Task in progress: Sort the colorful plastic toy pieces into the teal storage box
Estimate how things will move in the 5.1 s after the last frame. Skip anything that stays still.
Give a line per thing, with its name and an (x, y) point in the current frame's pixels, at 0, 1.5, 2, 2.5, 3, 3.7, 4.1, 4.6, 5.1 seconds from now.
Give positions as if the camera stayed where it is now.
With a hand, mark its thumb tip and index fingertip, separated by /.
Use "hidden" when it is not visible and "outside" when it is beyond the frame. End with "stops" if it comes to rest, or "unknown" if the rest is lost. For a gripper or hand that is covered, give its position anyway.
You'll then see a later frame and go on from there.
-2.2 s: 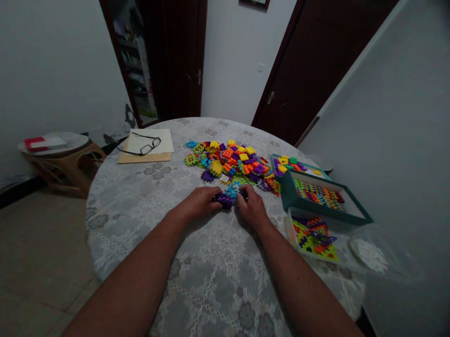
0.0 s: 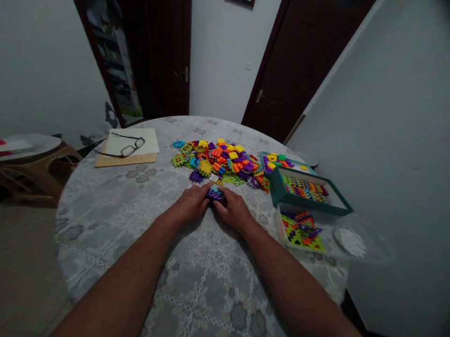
stack of purple toy tiles: (216, 196) (294, 170) (289, 172) (284, 173) stops
bunch of colorful toy pieces: (247, 169) (247, 169) (247, 169) (247, 169) (247, 169) (245, 167) (238, 172) (226, 196) (232, 199)
left hand: (208, 201)/(214, 185) (214, 205)/(218, 196) (212, 207)/(218, 199) (212, 208)/(219, 200) (211, 203)/(217, 197) (208, 200)/(211, 184) (211, 204)/(212, 181) (219, 213)/(216, 182) (223, 215)/(218, 184)
right hand: (216, 203)/(215, 189) (293, 170)/(295, 168) unknown

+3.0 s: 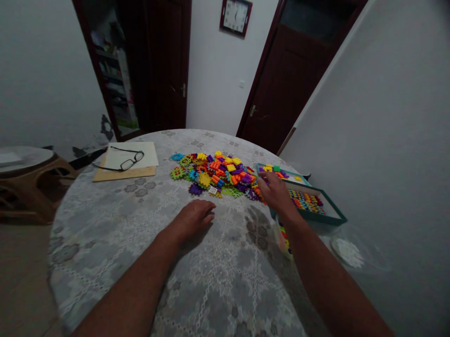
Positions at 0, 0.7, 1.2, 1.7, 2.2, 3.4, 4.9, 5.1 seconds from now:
bunch of colorful toy pieces: (245, 181) (242, 179) (236, 183) (225, 208) (232, 211) (227, 212) stops
left hand: (211, 216)/(216, 210) (208, 212)/(210, 197) (211, 217)/(212, 194) (218, 226)/(215, 194) (223, 228)/(218, 196) (212, 208)/(216, 196) (205, 206)/(213, 197) (203, 205)/(210, 196)
right hand: (259, 179)/(256, 175) (239, 158)/(244, 165) (235, 168)/(239, 172) (226, 186)/(233, 188) (246, 184)/(251, 184) (234, 221)/(236, 208) (227, 229)/(218, 216) (224, 229)/(215, 219)

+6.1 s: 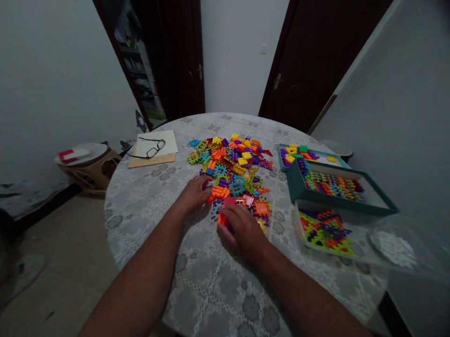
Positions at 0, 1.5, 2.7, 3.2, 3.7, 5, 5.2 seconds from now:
orange ridged toy block: (222, 218) (265, 199) hidden hidden hidden hidden hidden
left hand: (208, 193)/(213, 183) (245, 205)/(251, 184) (207, 178)/(208, 175) (210, 183)/(213, 178) unknown
right hand: (222, 224)/(217, 212) (248, 199)/(248, 197) (337, 136)/(339, 136) (259, 202)/(253, 193) (255, 205)/(254, 191) (233, 223)/(231, 212) (237, 212)/(232, 197)

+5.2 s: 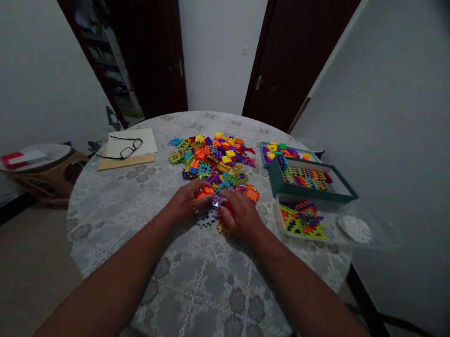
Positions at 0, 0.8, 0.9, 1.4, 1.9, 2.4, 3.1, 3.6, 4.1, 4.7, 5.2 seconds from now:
orange ridged toy block: (205, 192) (226, 200) (233, 196) (224, 179) hidden hidden (223, 192) (213, 199) (230, 190) (296, 142) (272, 154)
purple ridged toy block: (207, 181) (207, 181) hidden hidden hidden (203, 186) (199, 182) (208, 187) (224, 175) hidden hidden
purple ridged toy block: (216, 178) (216, 178) (216, 178) (215, 177) (214, 176) (212, 179) (224, 178) (213, 184) (228, 173) hidden hidden
left hand: (212, 196)/(212, 190) (216, 198)/(217, 198) (207, 191)/(209, 189) (208, 195)/(212, 190) (203, 193)/(209, 184) (202, 192)/(207, 186) (205, 188)/(206, 178) (209, 195)/(210, 186) (205, 189)/(202, 182) (195, 185)/(196, 175) (200, 189)/(199, 176)
right hand: (222, 210)/(217, 195) (228, 202)/(227, 199) (235, 197)/(234, 193) (226, 177)/(227, 181) (220, 181)/(215, 178) (215, 184)/(212, 183) (220, 183)/(220, 175) (208, 190)/(208, 181) (220, 180)/(221, 176) (293, 134)/(293, 137) unknown

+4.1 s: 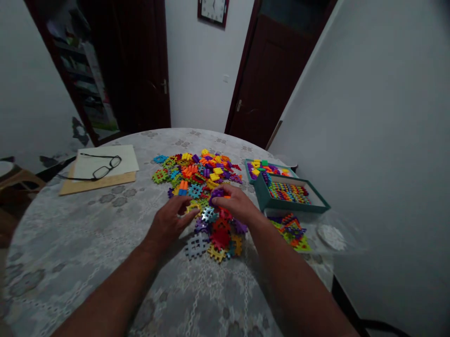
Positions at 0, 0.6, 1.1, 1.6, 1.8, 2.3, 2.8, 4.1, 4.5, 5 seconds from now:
bunch of colorful toy pieces: (217, 231) (217, 231) (217, 231) (217, 231) (217, 231) (217, 231) (217, 231) (217, 231) (217, 231) (218, 217)
orange ridged toy block: (225, 212) (278, 162) (259, 173) (259, 173) (259, 173) (259, 173) (259, 173) hidden hidden hidden
orange and blue toy block: (184, 189) (184, 189) (184, 189) (189, 194) (193, 199) (195, 203) (207, 200) hidden hidden hidden
light blue lattice toy tile: hidden (231, 252) (231, 252) (231, 252) (231, 252) (231, 252) (231, 252) (231, 252) (230, 242) (228, 231)
left hand: (196, 211)/(192, 203) (184, 206)/(185, 196) (188, 210)/(188, 196) (189, 211)/(191, 202) (188, 209)/(190, 207) (187, 208)/(188, 204) (189, 204)/(192, 201) (189, 208)/(192, 209) (195, 213)/(195, 215) (198, 218)/(196, 219)
right hand: (212, 200)/(213, 196) (273, 153)/(274, 156) unknown

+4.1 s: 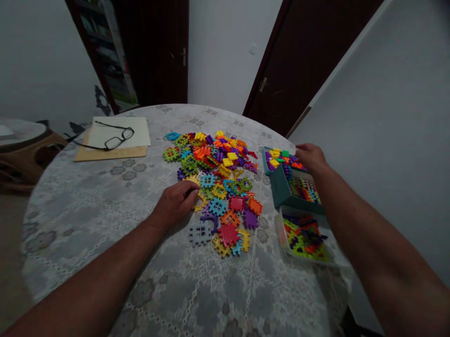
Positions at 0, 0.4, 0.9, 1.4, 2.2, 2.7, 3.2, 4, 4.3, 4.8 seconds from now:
bunch of colorful toy pieces: (226, 218) (226, 218) (227, 204) (233, 198) (231, 195) stops
pale gray lattice toy tile: (200, 233) (200, 233) (200, 233) (200, 233) (199, 234) (202, 235) (220, 225) (217, 234) (217, 243) (216, 243)
light blue lattice toy tile: (236, 245) (236, 234) (236, 222) (236, 211) (236, 210) (234, 217) (229, 221) (216, 227) (217, 235) (216, 236)
left hand: (198, 192)/(200, 193) (203, 199)/(202, 200) (206, 204)/(204, 204) (207, 209)/(207, 208) (208, 207)/(209, 207) (190, 246)/(200, 222) (213, 230)/(211, 227) (215, 239)/(214, 233) (215, 243)/(218, 234) (214, 247)/(217, 238)
right hand: (294, 152)/(294, 147) (236, 250)/(226, 224) (228, 229)/(222, 214) (243, 206)/(239, 201) (240, 218)/(238, 207) (242, 222)/(238, 215) (238, 226)/(233, 220) (226, 231)/(222, 220) (250, 224)/(251, 220) (243, 233)/(239, 230)

